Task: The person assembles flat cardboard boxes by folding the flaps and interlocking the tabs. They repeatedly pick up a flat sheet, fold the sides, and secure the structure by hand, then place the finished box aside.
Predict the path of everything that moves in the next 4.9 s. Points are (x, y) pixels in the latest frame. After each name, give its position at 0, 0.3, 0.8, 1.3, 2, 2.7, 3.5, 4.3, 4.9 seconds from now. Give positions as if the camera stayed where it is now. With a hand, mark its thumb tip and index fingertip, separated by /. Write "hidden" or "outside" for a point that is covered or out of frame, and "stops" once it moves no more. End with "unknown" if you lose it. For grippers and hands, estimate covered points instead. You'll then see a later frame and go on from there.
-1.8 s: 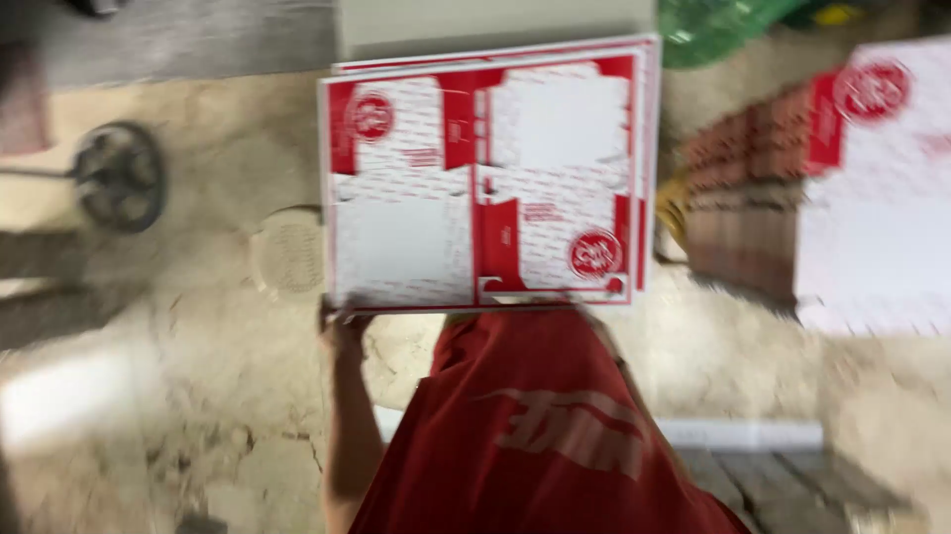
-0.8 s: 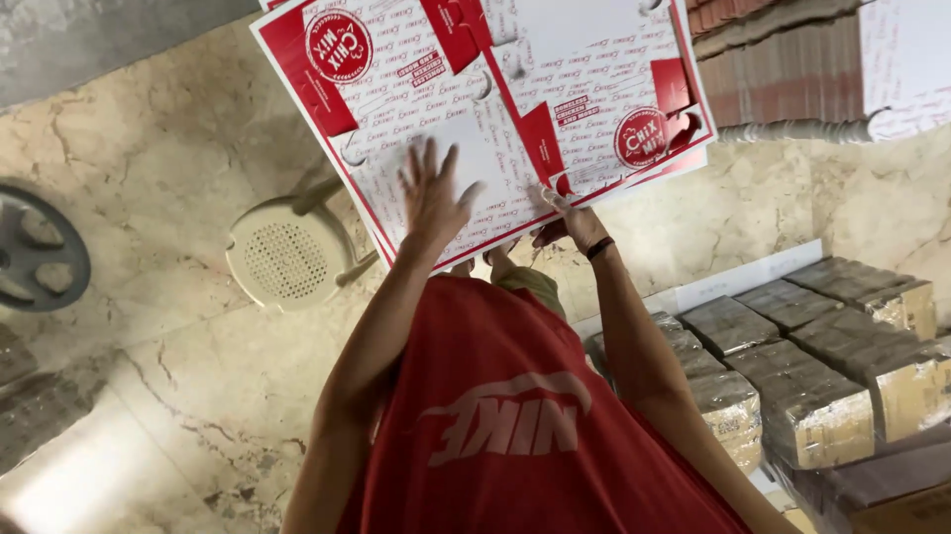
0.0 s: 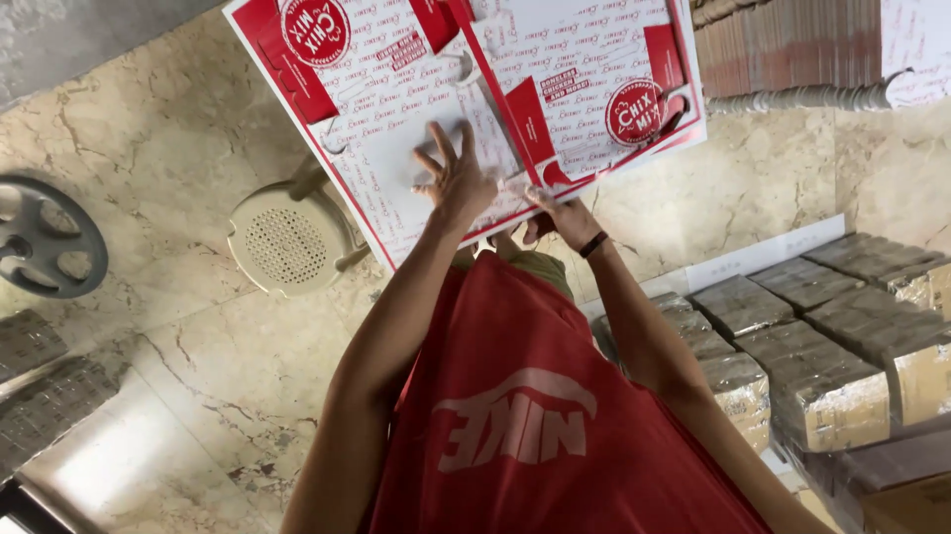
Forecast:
red and white cardboard offcut frame: (483, 71) (487, 74) (485, 64) (475, 87) (490, 91) (497, 137) (501, 154) (463, 84) (470, 81)
flat Chix Mix box blank: (398, 111) (401, 109) (400, 112) (394, 121) (400, 112) (414, 133) (422, 139) (389, 133) (393, 132)
left hand: (496, 175)/(464, 119) (507, 203)/(484, 131) (484, 197)/(486, 117) (489, 193)/(485, 136) (397, 233)/(441, 197) (400, 239)/(453, 215) (418, 227)/(462, 206) (335, 195)/(290, 135) (336, 199)/(314, 146)
right hand: (518, 208)/(522, 197) (531, 189)/(528, 204) (532, 199)/(536, 219) (535, 209)/(537, 222) (433, 252)/(435, 258) (418, 279)/(416, 288) (400, 278)/(391, 294) (668, 144)/(707, 137) (674, 124)/(690, 109)

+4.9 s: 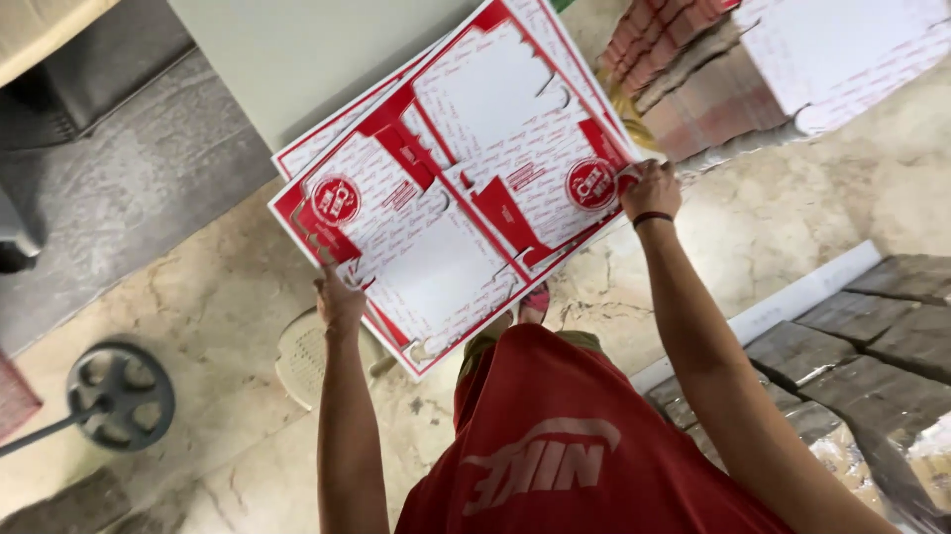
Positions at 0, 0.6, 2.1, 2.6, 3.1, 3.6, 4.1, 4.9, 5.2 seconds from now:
red and white cardboard offcut frame: (450, 187) (443, 184) (401, 75) outside outside outside stops
left hand: (356, 297)/(336, 258) (350, 300)/(338, 267) (253, 215)/(243, 175) (175, 47)/(161, 11) (234, 50)/(220, 30) (240, 55)/(223, 35) (238, 54)/(220, 35) (343, 281)/(337, 284) (379, 282)/(370, 280)
right hand: (631, 185)/(641, 171) (630, 190)/(658, 169) outside outside outside outside outside (647, 118)/(639, 108) (607, 126)/(627, 127)

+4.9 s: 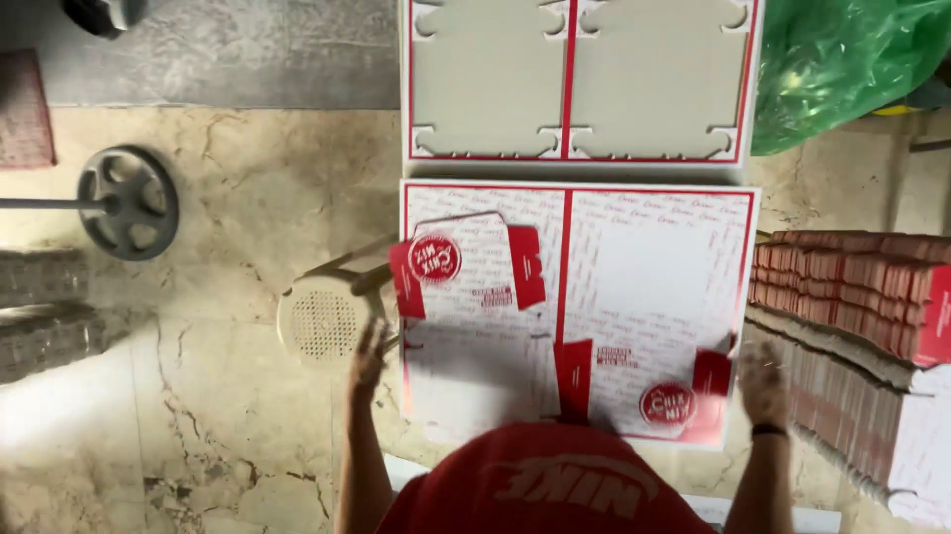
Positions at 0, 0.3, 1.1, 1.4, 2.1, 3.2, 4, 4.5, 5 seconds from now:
flat Chix Mix box blank: (475, 319) (474, 317) (474, 338) (472, 334) (478, 344) outside outside outside outside
printed two-box die-cut cardboard sheet: (568, 311) (568, 311) (568, 311) (568, 311) (568, 311) (568, 311) (568, 311) (568, 311) (558, 289)
left hand: (386, 323)/(378, 310) (419, 356)/(410, 337) (412, 381)/(403, 351) (400, 371)/(357, 338) (438, 236)/(444, 208) outside (938, 254)/outside (685, 343)/(685, 295) (447, 378)/(407, 346)
right hand: (752, 357)/(751, 338) (716, 356)/(730, 353) (719, 352)/(727, 339) (715, 364)/(746, 352) (537, 430)/(546, 413) outside outside outside (705, 405)/(719, 412)

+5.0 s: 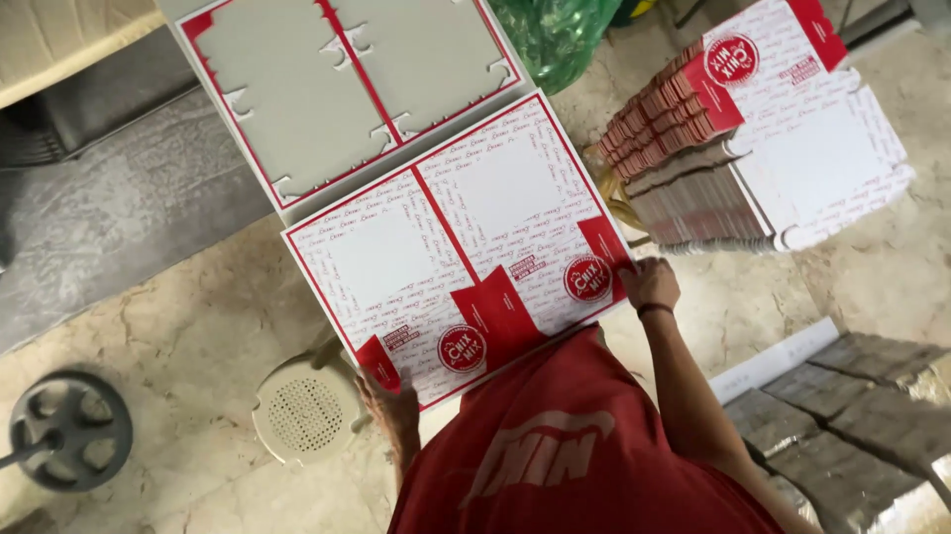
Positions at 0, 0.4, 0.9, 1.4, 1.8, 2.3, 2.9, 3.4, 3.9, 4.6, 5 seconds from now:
printed two-box die-cut cardboard sheet: (461, 252) (454, 247) (461, 259) (462, 266) (471, 288) stops
left hand: (409, 369)/(363, 364) (393, 376)/(356, 365) (389, 388)/(367, 372) (384, 402)/(361, 386) (413, 432)/(378, 424) (618, 298)/(590, 231) (579, 239)/(566, 188) (564, 233)/(574, 182) (563, 243)/(571, 190) (500, 356)/(500, 311) (472, 381)/(465, 330)
right hand: (621, 271)/(637, 271) (623, 268)/(641, 264) (625, 266)/(626, 261) (622, 287)/(618, 294) (629, 298)/(635, 314) (627, 305)/(647, 328) (615, 225)/(610, 259) (617, 220)/(611, 246) (618, 206)/(610, 243) (520, 375)/(527, 388) (490, 404)/(498, 398)

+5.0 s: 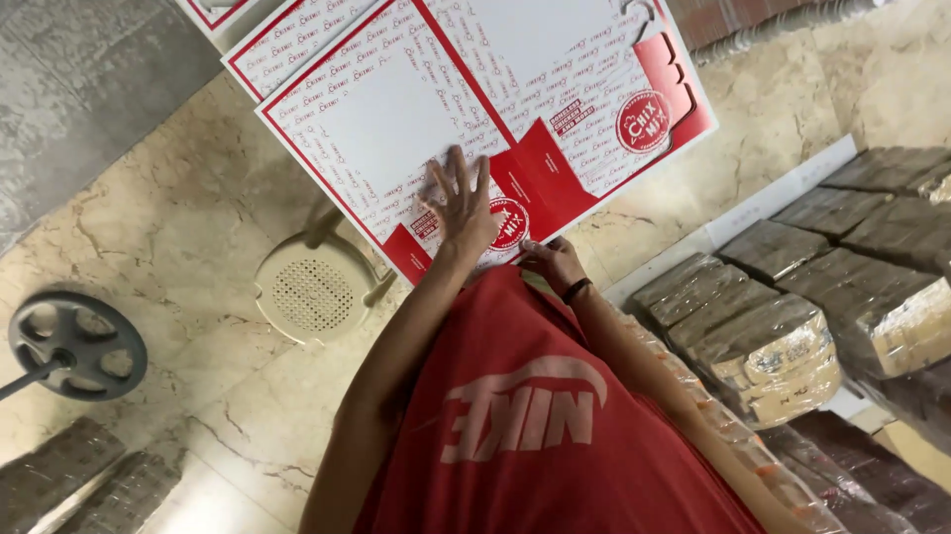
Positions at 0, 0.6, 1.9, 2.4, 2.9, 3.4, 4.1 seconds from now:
printed two-box die-cut cardboard sheet: (483, 101) (489, 100) (507, 133) (489, 141) (476, 122) (493, 100) (493, 97)
left hand: (499, 218)/(485, 157) (494, 229)/(493, 152) (445, 248)/(444, 179) (445, 249)/(432, 185) (382, 249)/(396, 246) (399, 228)/(408, 234) (374, 229)/(392, 232)
right hand: (521, 242)/(527, 237) (517, 240)/(527, 236) (474, 278)/(480, 279) (440, 309)/(458, 287) (495, 310)/(490, 297) (386, 224)/(415, 224) (379, 212)/(405, 225)

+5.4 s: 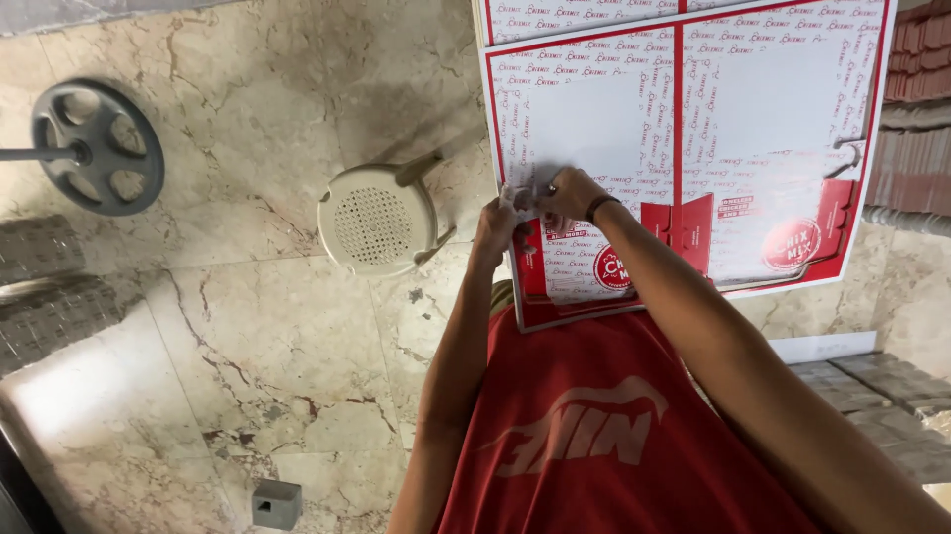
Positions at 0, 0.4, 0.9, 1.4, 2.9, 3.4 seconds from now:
printed two-box die-cut cardboard sheet: (678, 166) (680, 165) (683, 162) (671, 163) (698, 155) (682, 156)
left hand: (513, 197)/(527, 208) (493, 173)/(511, 197) (543, 280)/(544, 278) (557, 244)/(516, 214) (704, 176)/(679, 180) (682, 196)/(677, 188)
right hand: (527, 205)/(543, 217) (530, 211)/(544, 215) (669, 233)/(694, 246) (667, 230)/(669, 249) (703, 213)/(694, 237) (682, 156)/(691, 174)

